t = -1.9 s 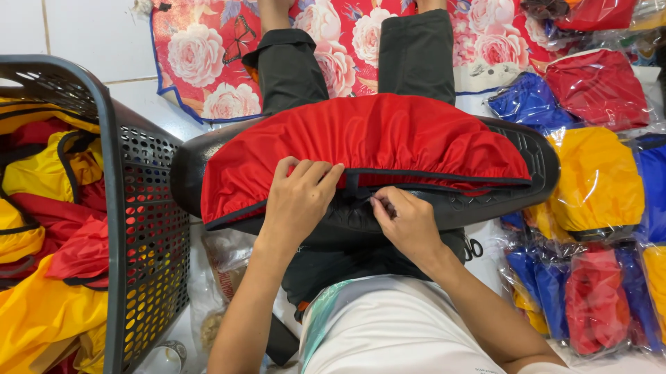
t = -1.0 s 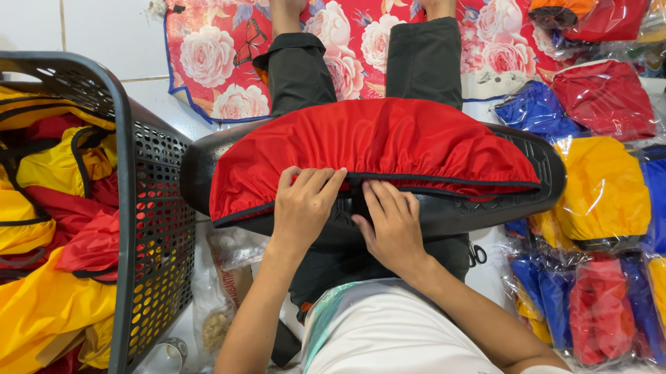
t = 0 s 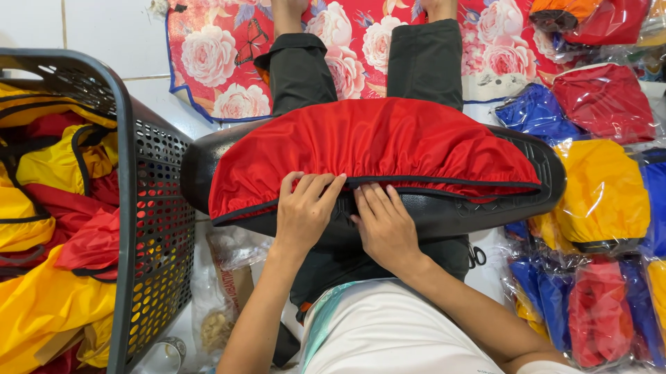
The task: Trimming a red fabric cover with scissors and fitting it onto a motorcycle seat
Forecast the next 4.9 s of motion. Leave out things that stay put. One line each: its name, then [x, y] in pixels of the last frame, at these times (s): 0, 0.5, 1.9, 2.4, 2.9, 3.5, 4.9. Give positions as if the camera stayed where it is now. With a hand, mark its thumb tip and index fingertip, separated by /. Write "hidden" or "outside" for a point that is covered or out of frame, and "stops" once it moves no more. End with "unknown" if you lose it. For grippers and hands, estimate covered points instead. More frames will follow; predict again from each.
left hand: [334, 179]/[346, 174] [338, 182]/[347, 178] [361, 183]/[370, 178] [363, 183]/[369, 182] [365, 191]/[376, 185] [265, 228]/[266, 205] [223, 230]/[215, 225]
right hand: [352, 213]/[355, 186] [359, 216]/[347, 199] [528, 189]/[526, 179] [539, 192]/[531, 194] [537, 202]/[526, 199] [537, 204]/[530, 196] [521, 198]/[526, 198]

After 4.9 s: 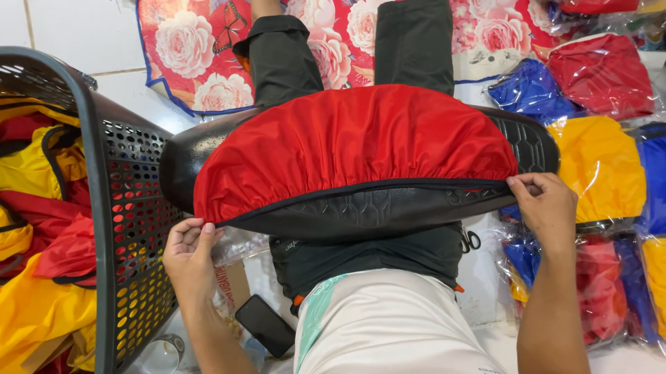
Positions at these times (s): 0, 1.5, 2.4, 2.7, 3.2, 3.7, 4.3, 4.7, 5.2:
red fabric seat cover with black trim: [354, 142] [392, 154] [377, 156] [370, 155] [369, 157] [370, 154] [371, 155] [369, 157] [366, 159]
yellow sponge: hidden hidden [531, 133] [553, 159] [495, 162] [548, 123] [538, 95] [471, 159] [521, 94]
left hand: [208, 228]/[200, 223] [493, 210]/[505, 203] [472, 203]/[491, 192] [469, 201]/[490, 191] [468, 201]/[489, 191] [469, 202]/[487, 193] [472, 196]/[489, 187] [449, 206]/[461, 194] [434, 204]/[441, 194]
right hand: [514, 184]/[519, 184] [485, 217]/[487, 202] [529, 129]/[540, 120] [544, 157]/[557, 144] [503, 152]/[516, 135] [538, 121]/[557, 116] [529, 90]/[550, 82] [469, 162]/[481, 144] [514, 91]/[533, 80]

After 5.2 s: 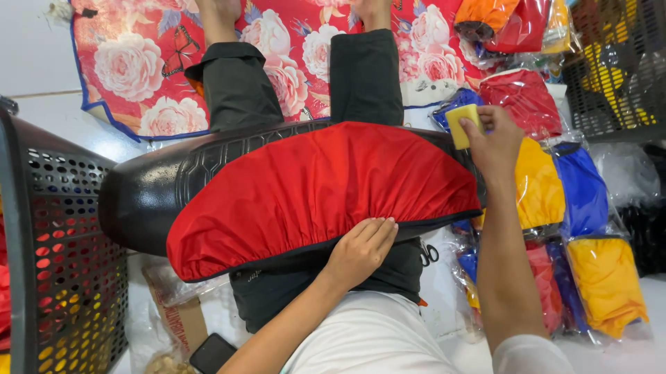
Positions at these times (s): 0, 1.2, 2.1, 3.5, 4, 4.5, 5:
red fabric seat cover with black trim: [325, 187] [318, 189] [311, 190] [308, 193] [308, 179] [305, 187] [322, 198]
yellow sponge: [464, 126] [383, 142] [384, 110] [319, 127] [295, 227] [319, 104] [274, 153]
left hand: [392, 231]/[398, 221] [360, 242]/[368, 227] [347, 250]/[358, 230] [312, 260]/[322, 239] [304, 256]/[314, 234] [296, 260]/[309, 238] [296, 257]/[300, 235]
right hand: [459, 123]/[474, 113] [379, 141]/[382, 125] [379, 111]/[387, 94] [315, 125]/[319, 113] [290, 222]/[285, 206] [313, 100]/[322, 88] [274, 152]/[270, 137]

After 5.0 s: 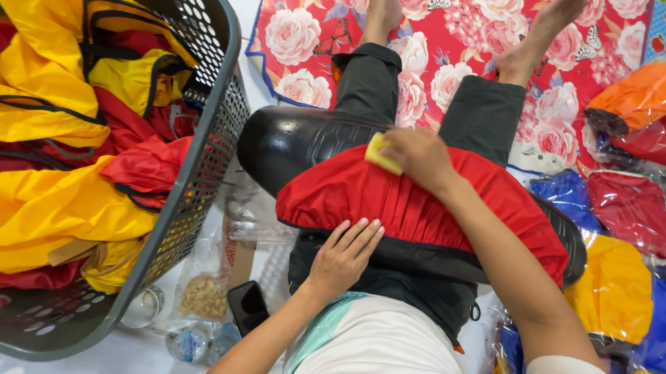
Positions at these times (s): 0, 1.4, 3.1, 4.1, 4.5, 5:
red fabric seat cover with black trim: [418, 205] [432, 203] [435, 198] [448, 204] [451, 205] [458, 210]
yellow sponge: [385, 153] [328, 158] hidden [458, 337] stops
left hand: [371, 246]/[385, 228] [375, 237]/[381, 217] [265, 219]/[265, 205] [281, 213]/[272, 200] [298, 216]/[289, 203] [295, 210]/[287, 200]
right hand: [385, 151]/[389, 138] [319, 161]/[314, 130] unknown

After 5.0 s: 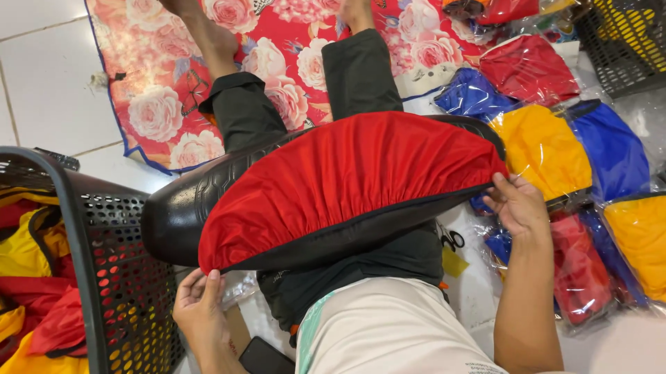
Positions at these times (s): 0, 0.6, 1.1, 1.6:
red fabric seat cover with black trim: [352, 173] [368, 165] [338, 171] [308, 181]
left hand: [211, 276]/[201, 271] [229, 263]/[219, 257] [262, 251]/[247, 251] [274, 246]/[259, 246]
right hand: [501, 177]/[503, 175] [525, 163]/[531, 160] [374, 188]/[376, 180] [259, 239]/[260, 239]

